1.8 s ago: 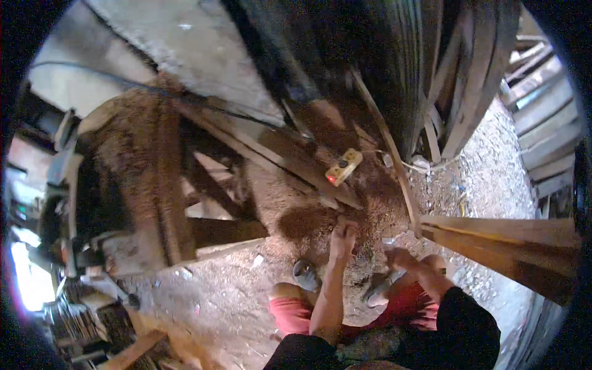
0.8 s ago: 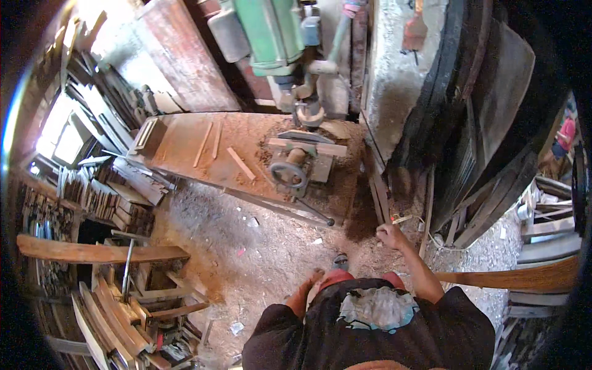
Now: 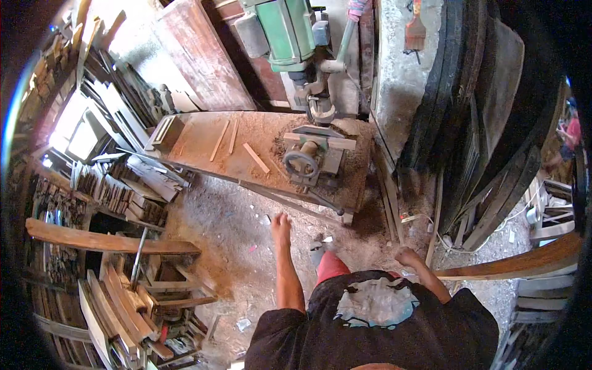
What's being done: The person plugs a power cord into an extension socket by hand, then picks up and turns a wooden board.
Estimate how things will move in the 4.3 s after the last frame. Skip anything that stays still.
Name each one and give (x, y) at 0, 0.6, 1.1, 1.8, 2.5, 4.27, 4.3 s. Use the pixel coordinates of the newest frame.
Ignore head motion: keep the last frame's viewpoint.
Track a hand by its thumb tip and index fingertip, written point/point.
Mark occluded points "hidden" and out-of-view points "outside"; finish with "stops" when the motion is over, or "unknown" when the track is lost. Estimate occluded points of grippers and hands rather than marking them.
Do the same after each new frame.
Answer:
short flat wooden strip: (319, 141) (323, 144) (323, 140) (248, 142) (245, 136) stops
left hand: (283, 216)/(281, 212) (291, 148)/(288, 133) (292, 138)/(290, 132) (227, 163)/(225, 161) (286, 155)/(292, 145) (298, 150)/(305, 140) (294, 150)/(301, 140)
right hand: (396, 258)/(398, 258) (363, 247)/(365, 249) (368, 261)/(371, 261) (368, 259)/(369, 262) (361, 253)/(366, 255) (359, 261)/(363, 259) (358, 261)/(362, 260)

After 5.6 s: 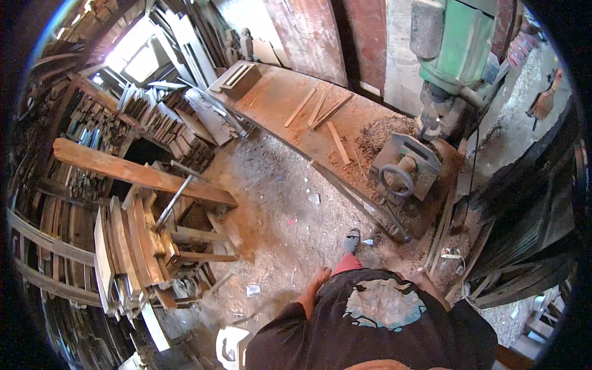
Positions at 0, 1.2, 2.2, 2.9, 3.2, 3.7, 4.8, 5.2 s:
metal try square: hidden hidden (128, 287) (128, 287) (126, 268) (106, 242) hidden hidden
left hand: (333, 275)/(332, 273) (272, 259)/(272, 258) (284, 269)/(288, 273) (136, 277)/(125, 279) (135, 272)/(131, 273) (129, 252)/(123, 258) (255, 259)/(261, 257) (279, 239)/(288, 236)
right hand: (409, 282)/(412, 283) (336, 232)/(339, 233) (350, 213)/(353, 210) (292, 219)/(296, 222) (304, 224)/(307, 227) (299, 221)/(302, 223) (317, 267)/(320, 266) (350, 291)/(352, 294)

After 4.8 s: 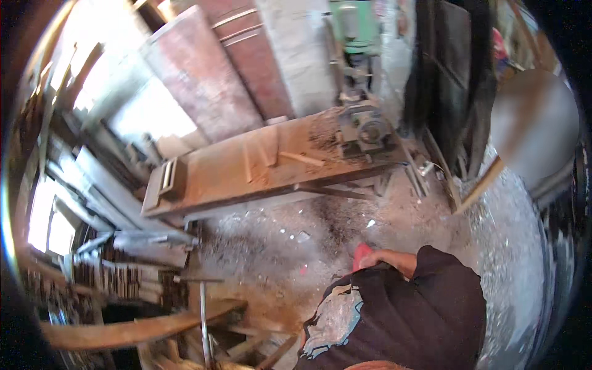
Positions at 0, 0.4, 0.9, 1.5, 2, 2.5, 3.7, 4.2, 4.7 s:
left hand: (328, 301)/(328, 297) (341, 248)/(340, 245) unknown
right hand: (365, 266)/(365, 264) (404, 249)/(406, 251) (442, 299)/(442, 303) (462, 284)/(459, 287) (472, 297)/(471, 300) (512, 255)/(511, 258) (504, 145)/(502, 145) (493, 99)/(485, 87) (483, 80)/(474, 75)

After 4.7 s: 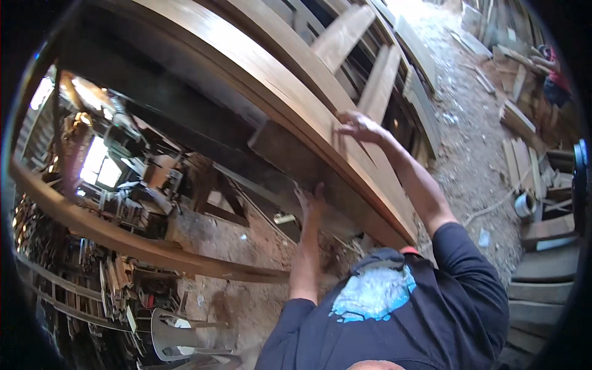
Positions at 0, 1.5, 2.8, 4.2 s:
long plain wooden plank: (291, 116) (346, 110) (331, 291) (143, 294)
left hand: (322, 184)/(297, 181) (337, 178)/(299, 169) (347, 293)/(350, 259) (251, 341)/(237, 312)
right hand: (335, 132)/(338, 117) (337, 132)/(347, 76) (431, 247)/(429, 226) (360, 307)/(351, 292)

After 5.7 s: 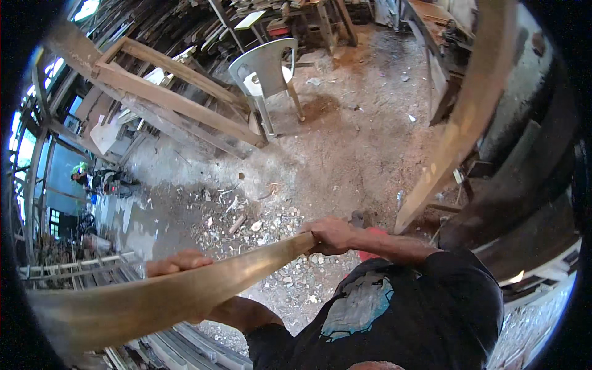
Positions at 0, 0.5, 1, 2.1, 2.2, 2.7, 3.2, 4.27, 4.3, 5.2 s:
long plain wooden plank: (204, 287) (165, 216) (132, 131) (143, 89) (146, 87) (157, 92) (225, 118) stops
left hand: (165, 319)/(161, 263) (135, 183)/(128, 162) (175, 96)/(165, 103) (162, 79)/(156, 85) (163, 78)/(157, 83) (176, 93)/(173, 101) (272, 129)/(274, 129) (337, 211)/(341, 210) (338, 212)/(341, 210) (515, 258)/(523, 244)
right hand: (308, 251)/(306, 237) (255, 147)/(250, 137) (241, 116)/(236, 111) (244, 105)/(248, 108) (242, 106)/(245, 109) (268, 101)/(272, 103) (308, 135)/(316, 142) (329, 287)/(327, 287) (331, 289)/(330, 289) (339, 329)/(335, 329)

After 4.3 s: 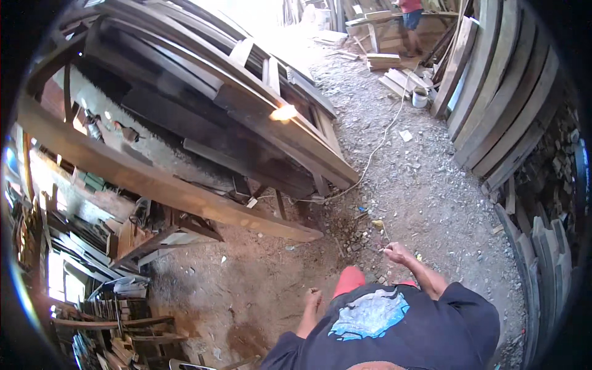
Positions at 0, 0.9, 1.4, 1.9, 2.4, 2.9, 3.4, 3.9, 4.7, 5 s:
long wooden plank with lock holes: (248, 88) (248, 88) (235, 89) (243, 103) (249, 86) (247, 99) (238, 113) (224, 181) (234, 249) (221, 277)
left hand: (320, 290)/(318, 289) (273, 124)/(261, 123) (212, 82)/(197, 93) (217, 83)/(210, 93) (232, 72)/(220, 75) (234, 71)/(233, 74) (257, 67)/(259, 67) (277, 100)/(280, 101) (274, 205)/(276, 189) (269, 227)/(270, 207)
right hand: (384, 252)/(386, 253) (418, 217)/(420, 221) (384, 151)/(387, 154) (390, 143)/(392, 145) (374, 131)/(378, 134) (338, 123)/(336, 122) (339, 135)/(330, 128) (345, 143)/(337, 142) (331, 167)/(335, 178) (326, 186)/(339, 197)

